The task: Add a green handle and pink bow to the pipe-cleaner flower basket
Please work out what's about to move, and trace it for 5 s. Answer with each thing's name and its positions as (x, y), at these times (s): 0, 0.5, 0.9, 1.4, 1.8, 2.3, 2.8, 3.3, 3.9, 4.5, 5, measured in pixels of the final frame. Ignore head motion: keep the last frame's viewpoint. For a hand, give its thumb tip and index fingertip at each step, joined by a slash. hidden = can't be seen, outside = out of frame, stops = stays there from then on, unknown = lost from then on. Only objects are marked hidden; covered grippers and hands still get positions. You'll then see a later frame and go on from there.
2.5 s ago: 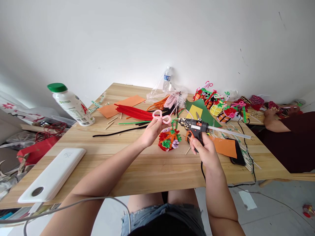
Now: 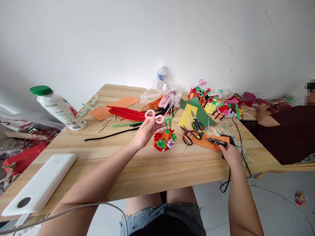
pink pipe-cleaner bow: (155, 117) (154, 117) (154, 116) (155, 117) (154, 117) (154, 117) (159, 118) (161, 119) stops
black smartphone: (230, 141) (230, 141) (231, 146) (233, 146) (241, 147) stops
left hand: (156, 117)/(161, 120) (156, 117)/(160, 120) (155, 116)/(159, 119) (155, 118)/(159, 120) (155, 118)/(159, 120) (156, 118)/(160, 120) (160, 120)/(162, 119) (164, 121)/(162, 123) stops
right hand: (220, 145)/(224, 148) (178, 128)/(176, 125) (230, 153)/(235, 152) (229, 155)/(239, 151) (239, 155)/(247, 153) (182, 126)/(181, 120) (168, 120)/(168, 118) (170, 118)/(167, 116) (169, 119)/(166, 117) stops

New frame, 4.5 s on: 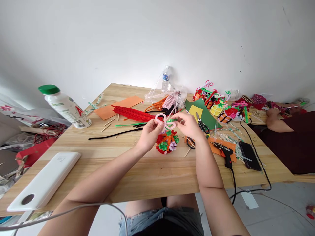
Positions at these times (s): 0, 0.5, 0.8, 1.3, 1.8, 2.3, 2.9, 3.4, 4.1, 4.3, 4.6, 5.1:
left hand: (166, 122)/(162, 125) (167, 122)/(164, 126) (167, 122)/(164, 127) (168, 123)/(165, 127) (165, 123)/(165, 126) (166, 124)/(164, 126) (166, 123)/(165, 127) (166, 124)/(166, 124) (168, 124)/(166, 126) (167, 124)/(165, 126) (164, 122)/(163, 127) (156, 116)/(163, 121)
right hand: (173, 121)/(170, 120) (172, 122)/(169, 121) (175, 122)/(169, 121) (169, 126)/(168, 123) (171, 124)/(169, 123) (171, 124)/(169, 123) (181, 122)/(171, 119) (175, 120)/(170, 118) (177, 120)/(171, 119) (181, 121)/(173, 119) (181, 120)/(175, 119) (181, 118)/(177, 117)

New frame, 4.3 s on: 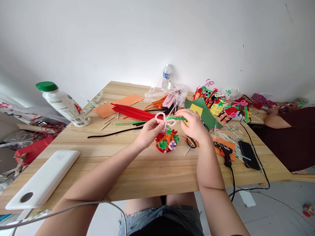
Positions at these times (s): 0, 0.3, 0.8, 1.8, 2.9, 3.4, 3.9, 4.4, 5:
pink pipe-cleaner bow: (165, 121) (165, 119) (166, 117) (170, 109) (169, 110) (165, 112) (161, 112) stops
pipe-cleaner flower basket with green handle: (167, 141) (166, 140) (164, 138) (167, 131) (162, 133) (161, 134) stops
left hand: (167, 123)/(166, 124) (164, 121)/(164, 126) (156, 114)/(163, 120) (148, 121)/(151, 121) (157, 126)/(156, 129) (158, 121)/(159, 120) (162, 125)/(162, 123) (163, 125)/(163, 124) (164, 125)/(164, 126)
right hand: (181, 120)/(173, 117) (181, 119)/(175, 117) (182, 117)/(177, 115) (184, 114)/(182, 112) (181, 117)/(181, 115) (175, 119)/(176, 117) (168, 121)/(171, 117) (165, 124)/(168, 118) (164, 124)/(168, 119)

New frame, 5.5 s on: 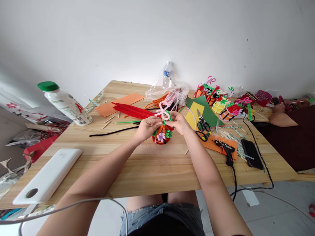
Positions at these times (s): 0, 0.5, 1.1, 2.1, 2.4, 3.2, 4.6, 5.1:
pink pipe-cleaner bow: (164, 111) (166, 110) (165, 109) (163, 108) (162, 107) (165, 102) (172, 99) (172, 99)
pipe-cleaner flower basket with green handle: (162, 134) (162, 134) (162, 134) (162, 134) (162, 133) (163, 127) (168, 128) (168, 128)
left hand: (164, 123)/(164, 125) (163, 123)/(164, 125) (163, 123)/(163, 125) (162, 121)/(163, 124) (160, 119)/(161, 122) (147, 115)/(149, 118) (156, 122)/(161, 128) (156, 122)/(161, 128)
right hand: (165, 124)/(168, 117) (162, 122)/(166, 117) (161, 120)/(165, 116) (174, 117)/(174, 113) (176, 114)/(174, 111) (181, 111)/(180, 108) (184, 108)/(186, 106) (184, 109)/(185, 106)

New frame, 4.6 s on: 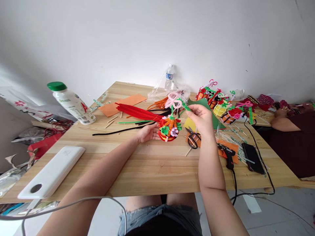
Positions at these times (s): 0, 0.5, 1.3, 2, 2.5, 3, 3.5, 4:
pink pipe-cleaner bow: (174, 101) (174, 101) (173, 102) (172, 103) (175, 107) (175, 110) (181, 110) (180, 109)
left hand: (157, 123)/(162, 129) (157, 123)/(162, 129) (158, 123)/(162, 129) (154, 117)/(160, 121) (154, 118)/(160, 123) (156, 118)/(161, 124) stops
right hand: (185, 111)/(188, 108) (185, 111)/(187, 108) (185, 112)/(187, 108) (184, 112)/(186, 109) (184, 113)/(185, 109) (182, 116)/(183, 113) (180, 122)/(179, 119) (179, 123)/(177, 120)

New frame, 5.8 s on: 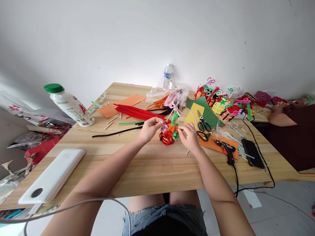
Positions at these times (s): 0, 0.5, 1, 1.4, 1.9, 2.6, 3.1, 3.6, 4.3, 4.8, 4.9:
left hand: (165, 121)/(162, 123) (131, 98)/(132, 101) (157, 137)/(155, 138) (168, 142)/(167, 142) (166, 142)/(164, 143) (165, 146)/(158, 146) (157, 140)/(156, 144) (163, 142)/(164, 142) (163, 142)/(163, 143) (153, 133)/(152, 135) (153, 132)/(152, 134)
right hand: (179, 129)/(177, 130) (182, 128)/(179, 129) (180, 130)/(178, 132) (180, 131)/(180, 135) (183, 137)/(182, 140) (180, 137)/(180, 139) (170, 145)/(169, 146) (170, 144)/(169, 144) (171, 142)/(170, 144) (171, 142)/(172, 143) (171, 143)/(172, 143)

